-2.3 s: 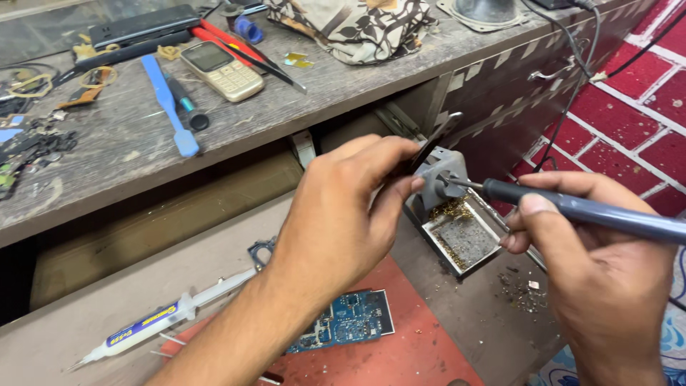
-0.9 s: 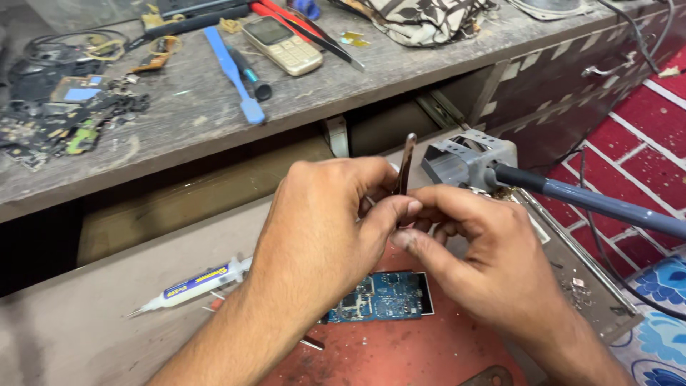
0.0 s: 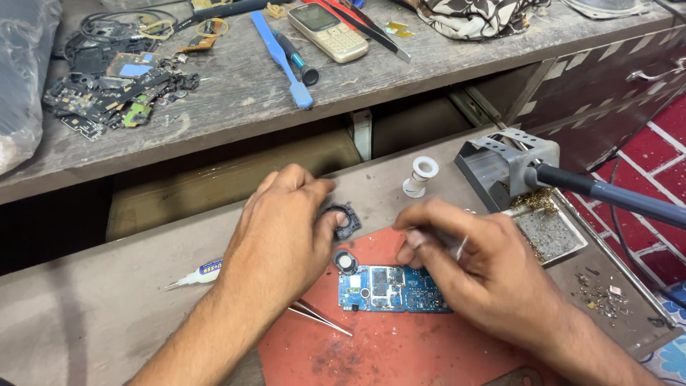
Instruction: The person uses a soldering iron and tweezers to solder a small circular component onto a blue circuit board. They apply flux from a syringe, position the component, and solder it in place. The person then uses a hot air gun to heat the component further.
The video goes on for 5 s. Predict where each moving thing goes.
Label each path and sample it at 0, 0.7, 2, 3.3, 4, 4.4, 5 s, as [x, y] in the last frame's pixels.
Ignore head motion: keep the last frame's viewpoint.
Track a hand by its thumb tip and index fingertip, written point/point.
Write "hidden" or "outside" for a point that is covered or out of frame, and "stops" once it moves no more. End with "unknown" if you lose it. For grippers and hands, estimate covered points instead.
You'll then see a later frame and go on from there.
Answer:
dark metal tweezers: [420, 234] [418, 251] [474, 212] [469, 210] [455, 198] [449, 201] [434, 210]
blue circuit board: [397, 289] [397, 288] [418, 302] [392, 295] [397, 292] stops
small oval speaker: [344, 261] [344, 261] [398, 237] [406, 225] [412, 225] [407, 225] [392, 228]
black plastic speaker frame: [342, 221] [353, 221] [434, 222] [447, 241] stops
left hand: [337, 217]/[328, 187] [354, 224]/[347, 208] [441, 333]/[371, 245] [390, 288]/[387, 231] [388, 281]/[386, 224] stops
right hand: [418, 240]/[401, 228] [406, 313]/[408, 266] [443, 233]/[448, 210] [446, 224]/[436, 197] [423, 233]/[420, 187] [421, 228]/[412, 191] [395, 249]/[401, 198]

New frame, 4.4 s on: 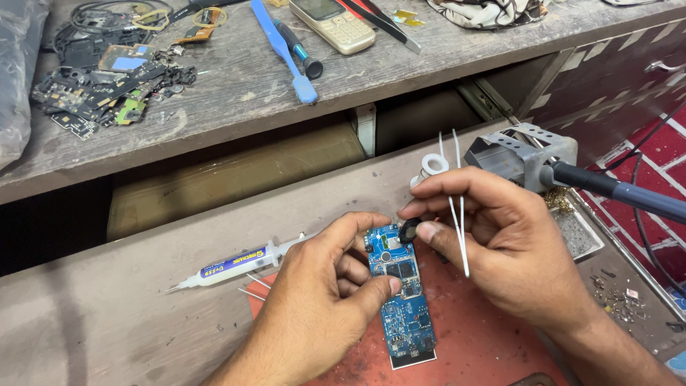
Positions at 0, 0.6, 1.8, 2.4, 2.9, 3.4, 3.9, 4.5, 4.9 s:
dark metal tweezers: [457, 204] [440, 214] [448, 228] [488, 215] [462, 223] [460, 225] [464, 230] [465, 226] [544, 211]
small oval speaker: [411, 231] [394, 233] [397, 242] [395, 243] [397, 244] [394, 246] [397, 248] [397, 243] [396, 241]
left hand: [396, 287]/[394, 228] [392, 291]/[390, 227] [385, 262]/[394, 236] [389, 250]/[395, 236] [390, 255]/[395, 238] [387, 258]/[390, 244] [397, 250]/[399, 244] [403, 260]/[398, 218] [395, 280]/[389, 215]
right hand: [426, 232]/[416, 192] [397, 255]/[404, 201] [412, 260]/[416, 222] [446, 224]/[463, 208] [423, 249]/[438, 224] [420, 249]/[439, 225] [421, 251]/[443, 232] [428, 243]/[438, 220] [559, 189]/[480, 180]

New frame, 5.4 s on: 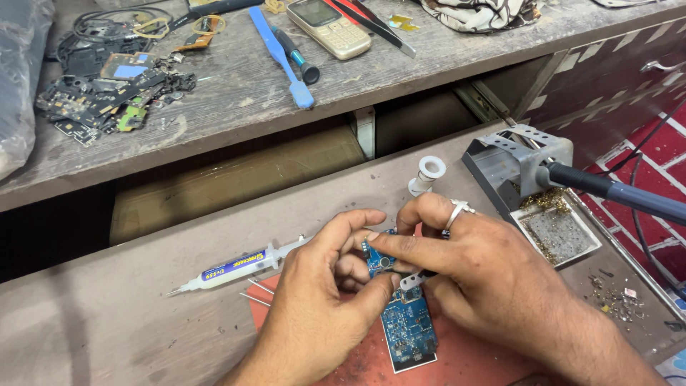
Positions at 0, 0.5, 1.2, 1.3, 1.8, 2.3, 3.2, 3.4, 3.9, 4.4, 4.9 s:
dark metal tweezers: [424, 277] [439, 270] [435, 260] [436, 260] [441, 295] [422, 286] [445, 231] [446, 228] [455, 246] [459, 261] [464, 260]
left hand: [389, 285]/[383, 218] [392, 282]/[386, 220] [394, 282]/[391, 229] [395, 282]/[392, 231] [384, 262]/[389, 235] [381, 268]/[387, 242] [385, 264]/[387, 242] [383, 265]/[386, 242] [386, 257]/[390, 242] [383, 257]/[388, 240] [383, 264]/[392, 246]
right hand: [431, 271]/[375, 244] [443, 270]/[398, 226] [435, 260]/[395, 241] [434, 260]/[395, 241] [434, 280]/[401, 257] [438, 273]/[412, 261] [440, 235]/[429, 225] [441, 234]/[435, 225] [416, 259]/[413, 235] [415, 259]/[403, 238] [418, 256]/[408, 239]

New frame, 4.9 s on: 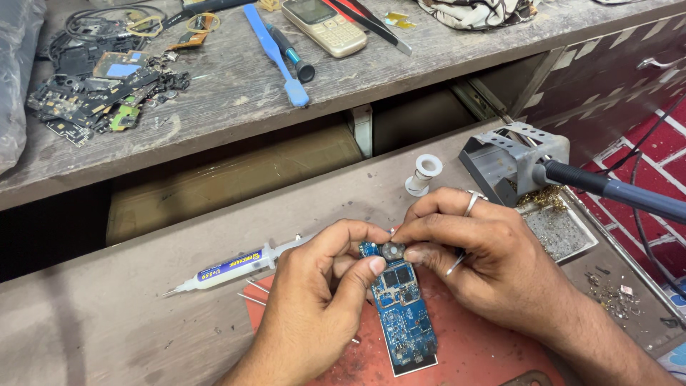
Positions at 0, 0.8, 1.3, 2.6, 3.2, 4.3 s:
dark metal tweezers: [459, 259] [469, 288] [439, 304] [440, 303] [522, 242] [507, 266]
black plastic speaker frame: [435, 246] [435, 246] [435, 246] [435, 246] [435, 246] [446, 223]
left hand: [377, 264]/[386, 246] [367, 285]/[379, 236] [371, 286]/[380, 239] [387, 293]/[390, 242] [385, 296]/[383, 226] [380, 296]/[384, 229]
right hand: [413, 255]/[402, 238] [407, 269]/[401, 249] [391, 282]/[404, 269] [389, 277]/[390, 263] [472, 216]/[463, 201] [455, 246]/[442, 212]

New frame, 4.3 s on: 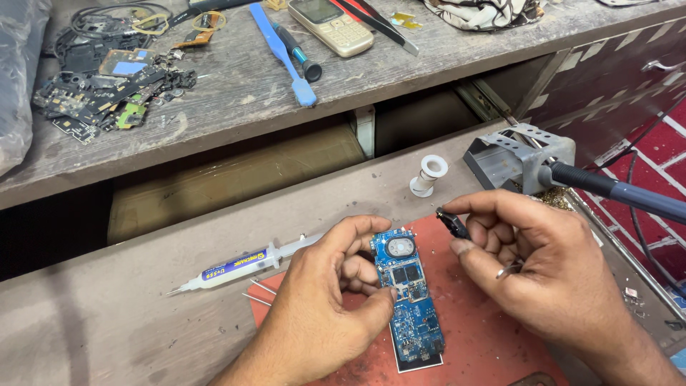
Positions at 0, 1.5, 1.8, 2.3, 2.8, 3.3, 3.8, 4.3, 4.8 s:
dark metal tweezers: [512, 268] [480, 244] [463, 251] [458, 257] [464, 278] [469, 252] [474, 237] [462, 236] [462, 239]
black plastic speaker frame: [452, 224] [409, 241] [402, 247] [398, 248] [395, 252] [396, 248] stops
left hand: [384, 297]/[389, 230] [388, 296]/[395, 233] [389, 296]/[393, 230] [392, 295]/[399, 231] [390, 281]/[398, 241] [396, 274]/[402, 232] [395, 280]/[401, 235] [396, 278]/[402, 237] [382, 265]/[393, 237]
right hand: [460, 248]/[447, 214] [432, 268]/[423, 227] [422, 270]/[415, 232] [419, 272]/[408, 229] [417, 280]/[404, 243] [420, 248]/[405, 236] [422, 244]/[414, 237] stops

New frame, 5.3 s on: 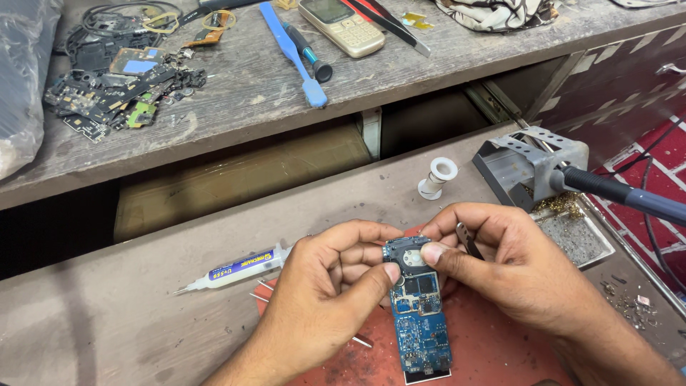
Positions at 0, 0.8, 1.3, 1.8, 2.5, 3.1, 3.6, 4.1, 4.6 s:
left hand: [389, 273]/[402, 244] [389, 268]/[407, 246] [396, 273]/[412, 252] [387, 261]/[397, 235] [406, 280]/[405, 269] [394, 265]/[391, 244] [392, 265]/[387, 239] [376, 248]/[395, 237] [387, 250]/[400, 240]
right hand: [426, 254]/[421, 247] [431, 267]/[413, 243] [426, 265]/[421, 252] [434, 267]/[421, 257] [429, 259]/[420, 250] stops

